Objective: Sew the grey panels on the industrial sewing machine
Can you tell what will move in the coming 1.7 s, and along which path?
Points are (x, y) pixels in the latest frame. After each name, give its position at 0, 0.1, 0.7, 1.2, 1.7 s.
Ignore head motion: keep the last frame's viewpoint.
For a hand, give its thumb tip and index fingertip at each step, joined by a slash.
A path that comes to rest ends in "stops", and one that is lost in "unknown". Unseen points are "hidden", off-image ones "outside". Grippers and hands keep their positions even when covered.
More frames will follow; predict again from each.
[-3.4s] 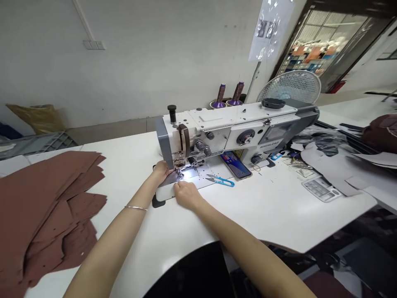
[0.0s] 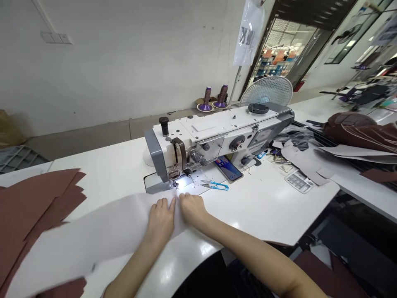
grey fabric panel with brown reverse side: (96, 238) (109, 245) (116, 245) (105, 243) (104, 239)
left hand: (165, 211)/(174, 198) (168, 205)/(175, 197) (170, 199)/(178, 190) (174, 197)/(178, 189) (172, 194)/(177, 187)
right hand: (185, 202)/(183, 203) (185, 201)/(182, 201) (185, 200)/(180, 195) (181, 201)/(176, 195) (181, 198)/(176, 191)

